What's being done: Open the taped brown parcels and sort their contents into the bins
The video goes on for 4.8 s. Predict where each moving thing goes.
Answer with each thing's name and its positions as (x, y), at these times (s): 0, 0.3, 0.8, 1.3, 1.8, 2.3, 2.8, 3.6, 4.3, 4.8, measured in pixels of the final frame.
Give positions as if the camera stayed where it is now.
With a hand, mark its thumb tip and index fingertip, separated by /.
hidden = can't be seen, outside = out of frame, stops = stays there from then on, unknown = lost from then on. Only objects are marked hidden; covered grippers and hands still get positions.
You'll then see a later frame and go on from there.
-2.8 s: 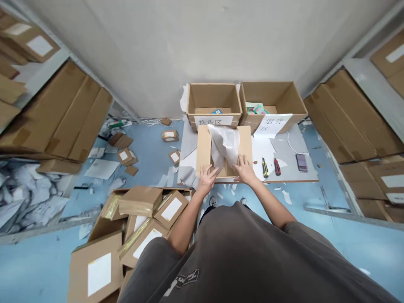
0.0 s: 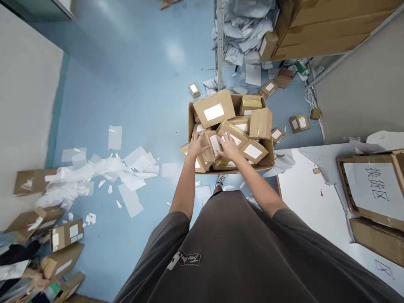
small taped brown parcel: (211, 146) (209, 147) (207, 140) (247, 128) (337, 198) (312, 216) (313, 216) (317, 214) (311, 210) (314, 213)
left hand: (209, 147)/(204, 132) (210, 145)/(205, 134) (197, 141)/(189, 133) (239, 141)/(232, 119) (313, 197)/(328, 181) (297, 211)/(307, 206) (305, 211)/(312, 205) (310, 204)/(314, 203) (305, 203)/(307, 193) (308, 201)/(309, 202)
right hand: (218, 151)/(216, 136) (210, 163)/(213, 145) (211, 157)/(221, 140) (251, 146)/(263, 125) (318, 210)/(350, 208) (299, 223)/(315, 224) (305, 225)/(315, 230) (309, 222)/(316, 220) (313, 222)/(319, 219) (322, 225)/(327, 221)

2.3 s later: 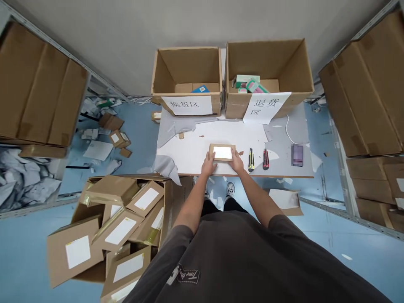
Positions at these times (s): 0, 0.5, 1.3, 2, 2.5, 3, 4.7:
small taped brown parcel: (222, 152) (222, 152) (220, 147) (217, 151) (218, 152) (218, 148) (208, 150)
left hand: (217, 164)/(214, 153) (216, 159)/(213, 148) (211, 153)/(212, 147) (210, 156)/(204, 149) (207, 155)/(210, 151) (212, 153)/(208, 145) (209, 160)/(205, 155)
right hand: (229, 163)/(231, 149) (229, 160)/(235, 151) (228, 155)/(228, 147) (228, 152)/(226, 144) (227, 149)/(226, 142) (230, 152)/(229, 142) (211, 164)/(215, 149)

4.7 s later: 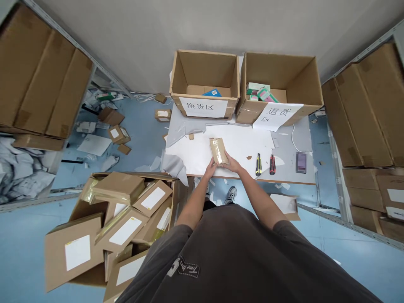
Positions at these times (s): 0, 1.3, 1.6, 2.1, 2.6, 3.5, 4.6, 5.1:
yellow and black utility knife: (258, 164) (255, 154) (230, 146) (219, 145) (225, 151) (236, 164) (237, 157) (228, 146)
left hand: (219, 161)/(214, 156) (218, 158)/(210, 140) (221, 158)/(212, 140) (220, 156)/(213, 140) (220, 156)/(213, 141) (222, 157)/(211, 144) (223, 162)/(226, 153) (215, 154)/(218, 148)
right hand: (221, 165)/(224, 151) (251, 152)/(254, 150) (229, 146)/(230, 142) (219, 148)/(221, 145) unknown

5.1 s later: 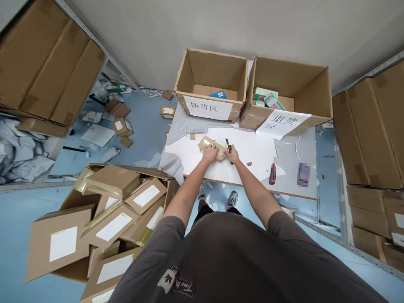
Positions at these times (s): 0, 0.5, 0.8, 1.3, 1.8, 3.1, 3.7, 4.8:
yellow and black utility knife: (229, 150) (231, 155) (231, 158) (234, 155) (233, 154) hidden (227, 148) (232, 151)
left hand: (215, 157)/(218, 151) (215, 156)/(219, 148) (215, 155)/(219, 147) (217, 152)/(219, 144) (217, 151)/(219, 144) (212, 150)/(213, 143) (210, 156)/(205, 149) (217, 161)/(217, 151)
right hand: (224, 151)/(227, 148) (229, 153)/(230, 157) (225, 155)/(229, 161) (232, 154)/(234, 160) (231, 156)/(231, 156) unknown

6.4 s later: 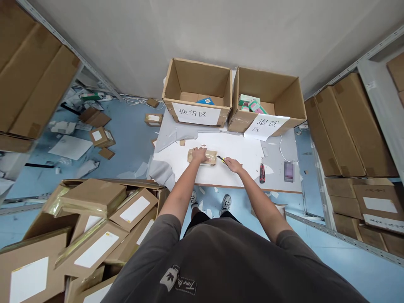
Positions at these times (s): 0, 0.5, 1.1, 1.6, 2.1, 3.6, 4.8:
yellow and black utility knife: (223, 160) (224, 158) (224, 159) (224, 156) (224, 163) (211, 163) hidden
left hand: (209, 161)/(207, 151) (210, 160)/(207, 152) (209, 156)/(208, 151) (208, 157)/(208, 152) (203, 167)/(204, 152) (197, 165)/(192, 162) (205, 165)/(196, 150)
right hand: (223, 160)/(225, 164) (224, 158)/(224, 163) (222, 161)/(222, 159) (221, 158)/(221, 156) (216, 160)/(222, 163) (205, 159)/(209, 162) unknown

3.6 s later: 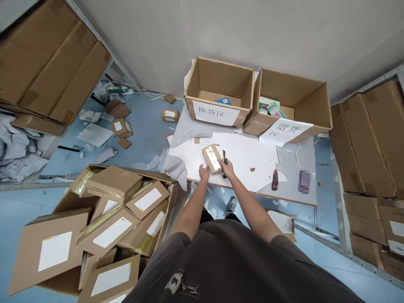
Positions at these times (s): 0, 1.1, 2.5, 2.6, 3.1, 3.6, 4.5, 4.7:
yellow and black utility knife: (224, 162) hidden (228, 160) (227, 160) (231, 160) (228, 159) (234, 163) (230, 162)
left hand: (209, 163)/(204, 159) (217, 164)/(209, 148) (218, 163)/(221, 155) (217, 163)/(221, 156) (217, 164)/(221, 154) (217, 165)/(221, 154) (215, 162)/(218, 157) (215, 162)/(219, 157)

